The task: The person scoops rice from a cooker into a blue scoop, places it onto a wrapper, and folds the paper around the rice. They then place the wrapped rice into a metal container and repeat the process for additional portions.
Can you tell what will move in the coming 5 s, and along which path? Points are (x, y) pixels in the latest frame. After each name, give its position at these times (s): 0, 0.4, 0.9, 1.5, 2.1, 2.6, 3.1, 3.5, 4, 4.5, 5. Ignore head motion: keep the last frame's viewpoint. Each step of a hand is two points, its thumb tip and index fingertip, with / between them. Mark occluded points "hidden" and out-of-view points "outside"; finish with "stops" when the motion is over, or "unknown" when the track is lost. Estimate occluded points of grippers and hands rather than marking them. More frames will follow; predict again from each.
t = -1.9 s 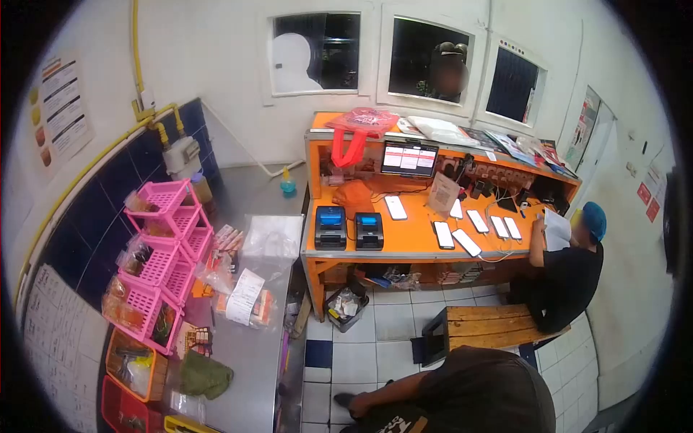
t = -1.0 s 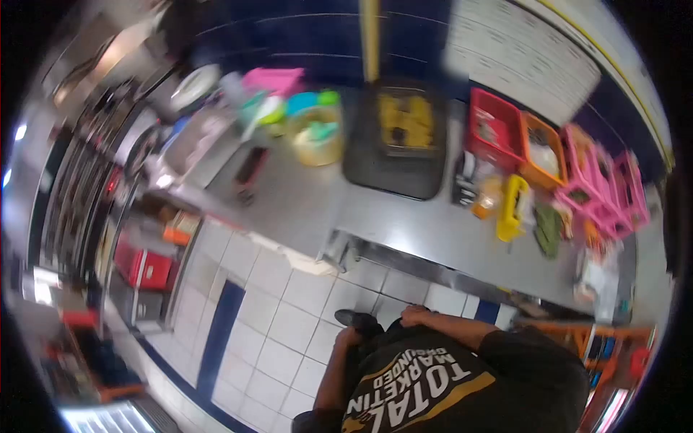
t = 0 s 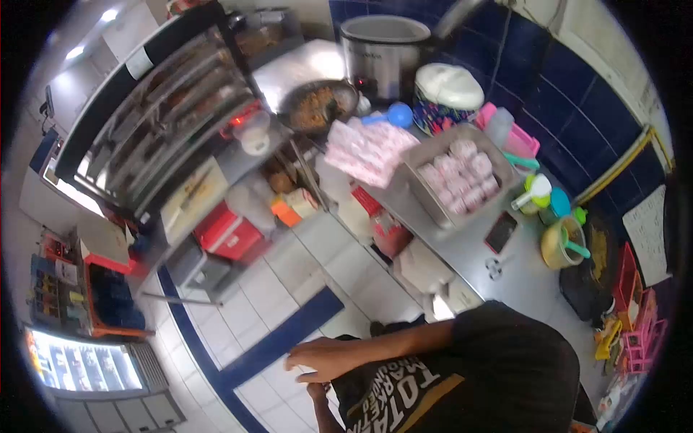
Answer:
pink printed rice wrapper: (361, 148) (353, 142) (363, 141) (368, 156) (369, 158) (371, 150) (373, 146) (365, 151) (368, 164) (372, 165) (375, 174)
left hand: (322, 376)/(324, 376) (282, 279)/(282, 282) (343, 114)/(347, 109) (372, 131)/(378, 127) (357, 159)/(373, 145) (358, 153)/(372, 141) (362, 155)/(375, 144) (357, 136)/(366, 128) (351, 145)/(357, 144) (348, 148)/(356, 146) (356, 161)/(365, 155)
right hand: (299, 378)/(288, 364) (356, 144)/(367, 136) (378, 145)/(388, 141) (391, 143)/(401, 141) (390, 165)/(391, 176) (387, 144)/(395, 150) (383, 136)/(386, 136) (371, 152)/(372, 149) (379, 162)/(383, 158) (381, 161)/(385, 158) (380, 169)/(381, 170)

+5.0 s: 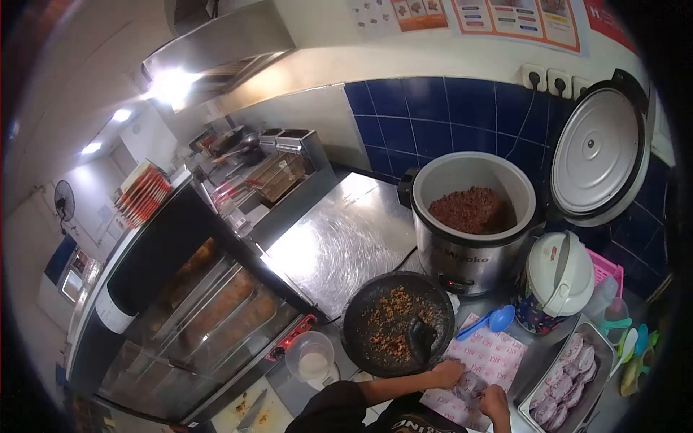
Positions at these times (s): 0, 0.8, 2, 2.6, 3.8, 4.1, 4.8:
blue plastic scoop: (494, 322) (494, 322) (494, 322) (497, 319) (490, 196) (490, 206) (484, 233)
pink printed rice wrapper: (470, 386) (475, 385) (489, 425) (563, 377) hidden hidden hidden
left hand: (450, 382)/(459, 370) (459, 392)/(470, 375) (458, 418)/(468, 404) (473, 355)/(478, 335) (473, 187)/(481, 173) (476, 198)/(483, 185) (472, 206)/(487, 204)
right hand: (482, 399)/(482, 398) (493, 379)/(490, 376) (494, 421)/(495, 408) (566, 357)/(572, 363) (496, 267)/(525, 248) (486, 257)/(524, 242) (489, 259)/(523, 243)

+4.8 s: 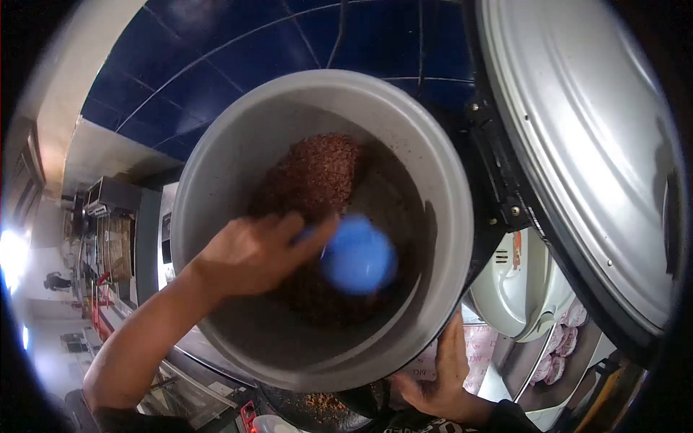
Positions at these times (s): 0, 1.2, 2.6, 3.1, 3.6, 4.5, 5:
blue plastic scoop: (353, 253) (351, 294) (376, 283) (273, 314) outside (451, 394) (446, 400)
pink printed rice wrapper: (460, 360) (460, 360) (460, 360) (460, 360) (460, 360) (441, 370) (444, 372)
portion of red rice: hidden hidden hidden (317, 242) (443, 403) hidden hidden
left hand: (294, 249)/(327, 221) (333, 315)/(335, 294) (365, 313)/(362, 305) (261, 327)/(267, 324) outside (425, 400)/(427, 395) (430, 410)/(425, 402)
right hand: (385, 378)/(453, 308) (384, 377)/(451, 308) (411, 352)/(457, 311) (445, 408)/(462, 384) (468, 401)/(477, 389) (474, 391)/(486, 380) (482, 385)/(487, 381)

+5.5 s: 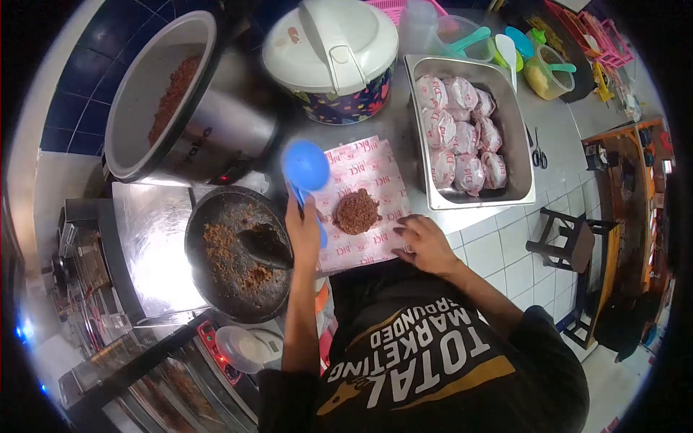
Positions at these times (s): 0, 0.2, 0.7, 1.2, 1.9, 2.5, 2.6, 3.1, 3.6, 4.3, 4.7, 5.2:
blue plastic scoop: (304, 173) (292, 151) (283, 159) stops
portion of red rice: (356, 211) (356, 211) (356, 211) (356, 211) (356, 211) (356, 211) (356, 211) (356, 211) (356, 211) (356, 211) (356, 211) (373, 224)
left hand: (312, 200)/(309, 195) (303, 174)/(297, 174) (307, 185)/(296, 185) (365, 260)/(363, 262) (374, 257)/(369, 258) (438, 177)/(423, 150) (451, 173)/(435, 137) (493, 187)/(470, 155) (368, 273)/(362, 262) (362, 263)/(356, 260) (348, 266)/(349, 258) (345, 251)/(346, 251)
right hand: (400, 249)/(401, 231) (402, 256)/(399, 242) (403, 254)/(402, 248) (403, 254)/(399, 243) (405, 233)/(405, 208) (542, 161)/(547, 162) (534, 164)/(537, 162) (559, 167)/(563, 164) (406, 260)/(401, 245) (397, 251)/(393, 243) (407, 243)/(401, 237) (409, 232)/(409, 225)

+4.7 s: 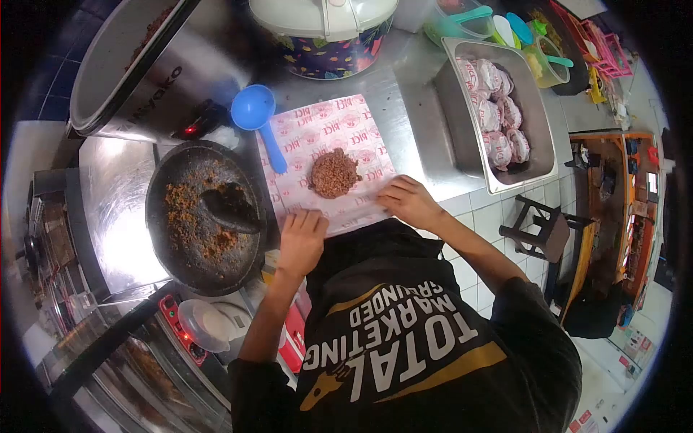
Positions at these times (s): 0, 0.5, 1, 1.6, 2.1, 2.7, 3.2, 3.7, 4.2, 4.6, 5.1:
pink printed rice wrapper: (329, 171) (342, 177) (342, 178) (344, 174) (343, 170) (332, 169) (341, 184) (347, 183) (350, 186) (345, 187) (345, 197)
portion of red rice: (334, 174) (351, 187) (348, 176) (349, 171) (348, 170) (339, 171) hidden hidden hidden hidden hidden
left hand: (321, 232)/(323, 223) (318, 215)/(320, 215) (350, 226)/(353, 208) (353, 212)/(358, 188) (357, 209)/(357, 190) (354, 209)/(354, 185) (344, 211)/(345, 193) (325, 190)/(325, 180) (321, 200)/(324, 187) (325, 199)/(323, 187) (325, 199)/(331, 182)
right hand: (388, 210)/(382, 203) (391, 197)/(390, 190) (389, 174)/(391, 178) (403, 176)/(406, 165) (373, 135)/(381, 124) (362, 168)/(361, 162) (376, 200)/(374, 192) (379, 182)/(379, 177) (384, 188)/(378, 180) (379, 184)/(375, 180) (378, 182)/(370, 177)

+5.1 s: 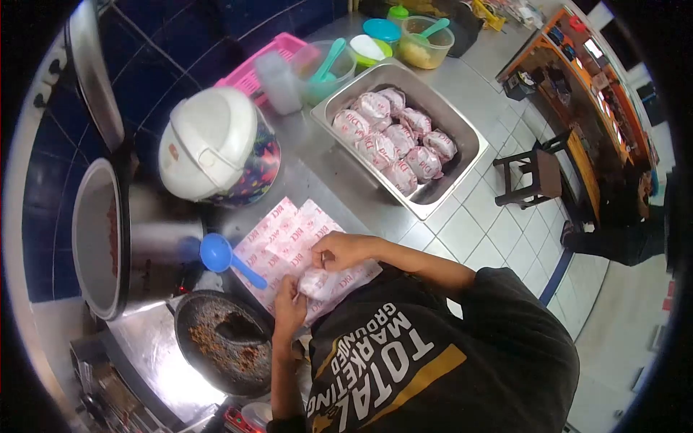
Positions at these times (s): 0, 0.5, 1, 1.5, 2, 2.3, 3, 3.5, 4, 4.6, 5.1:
blue plastic scoop: (223, 257) (223, 257) (223, 257) (222, 257) (222, 259) (235, 247) (88, 240) (133, 241) (149, 250) (159, 244) (163, 237)
pink printed rice wrapper: (318, 283) (302, 237) (337, 249) (396, 125) (399, 124) (393, 122) hidden hidden hidden hidden hidden
left hand: (301, 295)/(298, 280) (304, 263)/(296, 247) (327, 263)/(301, 238) (248, 271)/(221, 267) (250, 272)/(234, 270) (252, 269)/(243, 265) (80, 281)/(71, 270) (111, 260)/(106, 247) (123, 270)/(120, 253) (133, 263)/(131, 257) (140, 258)/(140, 256)
right hand: (328, 265)/(320, 265) (304, 217)/(299, 217) (322, 222)/(313, 231) (389, 118)/(397, 108) (391, 110)/(398, 112) (383, 121)/(390, 101) (224, 200)/(216, 189) (147, 252)/(140, 196) (149, 258)/(141, 200) (149, 257)/(146, 207) (147, 255)/(152, 211)

